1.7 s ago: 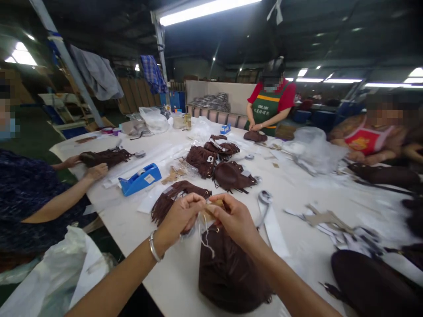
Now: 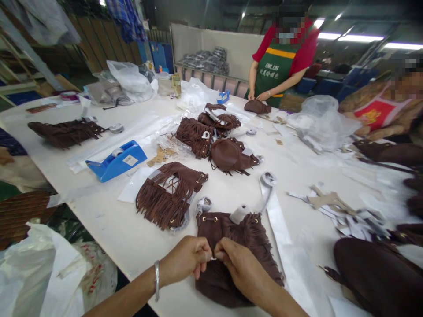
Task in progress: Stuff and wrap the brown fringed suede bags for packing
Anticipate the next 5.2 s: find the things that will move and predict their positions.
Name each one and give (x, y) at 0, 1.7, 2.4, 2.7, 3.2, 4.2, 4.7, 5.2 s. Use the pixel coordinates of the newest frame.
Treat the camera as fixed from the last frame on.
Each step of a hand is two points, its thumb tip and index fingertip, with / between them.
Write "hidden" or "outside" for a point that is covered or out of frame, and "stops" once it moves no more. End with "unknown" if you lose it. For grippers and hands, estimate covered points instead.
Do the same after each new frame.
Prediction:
brown fringed suede bag: (235, 258) (235, 258) (235, 258) (235, 258) (235, 258) (235, 258) (235, 258) (245, 257)
rolled strap wrapped in white: (204, 205) (204, 205) (210, 210) (209, 210) (191, 221) (191, 234) (196, 241) (190, 238)
left hand: (210, 256)/(210, 261) (203, 234)/(205, 244) (215, 218)/(205, 201) (212, 215)/(208, 203) (196, 223)/(196, 220) (189, 241)/(197, 232) (204, 242)/(198, 230) (196, 237)/(198, 229)
right hand: (221, 255)/(218, 259) (213, 242)/(212, 247) (222, 247)/(217, 249) (223, 257)/(218, 261) (223, 253)/(218, 257) (215, 233)/(215, 239) unknown

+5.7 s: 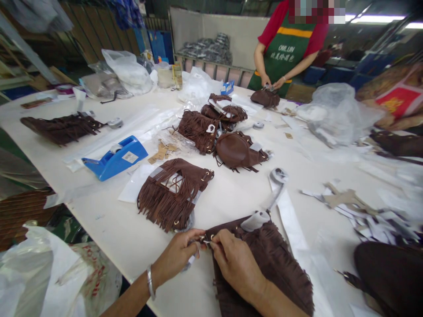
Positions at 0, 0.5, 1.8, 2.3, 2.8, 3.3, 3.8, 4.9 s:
rolled strap wrapped in white: (191, 258) (191, 259) hidden (190, 273) stops
left hand: (198, 246)/(208, 233) (199, 246)/(207, 234) (195, 240)/(200, 244) (191, 232)/(195, 235) (204, 230)/(205, 226) (204, 233)/(204, 239) (190, 240)/(194, 241) (205, 240)/(213, 230)
right hand: (218, 246)/(216, 249) (214, 246)/(214, 250) (213, 247)/(211, 251) (212, 241)/(207, 241) (209, 229)/(213, 235) (217, 232)/(213, 235) (222, 243)/(216, 232) (209, 238)/(208, 242)

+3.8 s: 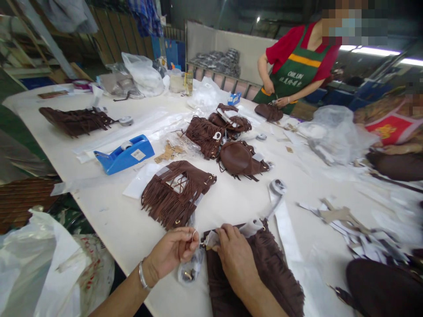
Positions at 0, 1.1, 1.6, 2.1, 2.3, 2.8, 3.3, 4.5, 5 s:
brown fringed suede bag: (256, 271) (256, 271) (256, 271) (256, 271) (255, 284) (244, 277) (257, 274) hidden hidden
kraft hang tag with string: (211, 240) (208, 235) (197, 240) (213, 316) (215, 313) (215, 313) (215, 313) hidden hidden
rolled strap wrapped in white: (188, 272) (188, 272) (188, 272) (188, 272) (198, 262) (210, 237) (220, 218) hidden hidden
left hand: (193, 238)/(196, 240) (206, 241)/(214, 232) (194, 240)/(195, 241) (203, 301)/(212, 284) (195, 273)/(197, 254) (197, 235)/(204, 237) (209, 222)/(211, 226) unknown
right hand: (221, 246)/(216, 234) (212, 237)/(210, 241) (217, 243)/(215, 242) (221, 253)/(215, 241) (226, 273)/(220, 253) outside/(238, 315) (287, 289)/(280, 297) unknown

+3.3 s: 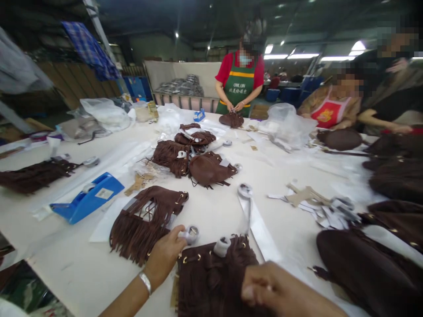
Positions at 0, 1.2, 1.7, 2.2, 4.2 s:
brown fringed suede bag: (217, 280) hidden hidden (213, 236) hidden
rolled strap wrapped in white: (191, 234) hidden hidden (199, 219) hidden

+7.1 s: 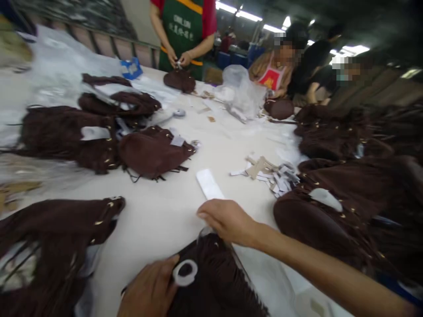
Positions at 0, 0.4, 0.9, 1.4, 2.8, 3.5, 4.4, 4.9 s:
brown fringed suede bag: (208, 284) outside outside outside (175, 308) stops
left hand: (176, 284)/(175, 265) outside/(175, 301) outside outside unknown
right hand: (197, 219)/(196, 220) (202, 267)/(203, 252) (234, 289)/(236, 284) (226, 316)/(226, 297) unknown

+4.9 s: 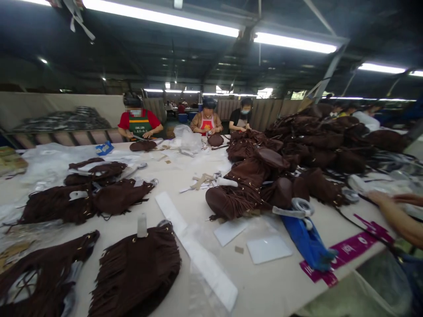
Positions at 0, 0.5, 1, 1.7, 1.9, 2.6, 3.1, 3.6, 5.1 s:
long white foam strip: (193, 245) (193, 245) (193, 245) (190, 248) (189, 250) (188, 255) (187, 254) (187, 248) (183, 240)
small white foam sheet: (231, 231) (231, 231) (231, 231) (231, 231) (231, 231) (231, 231) (208, 235) hidden hidden

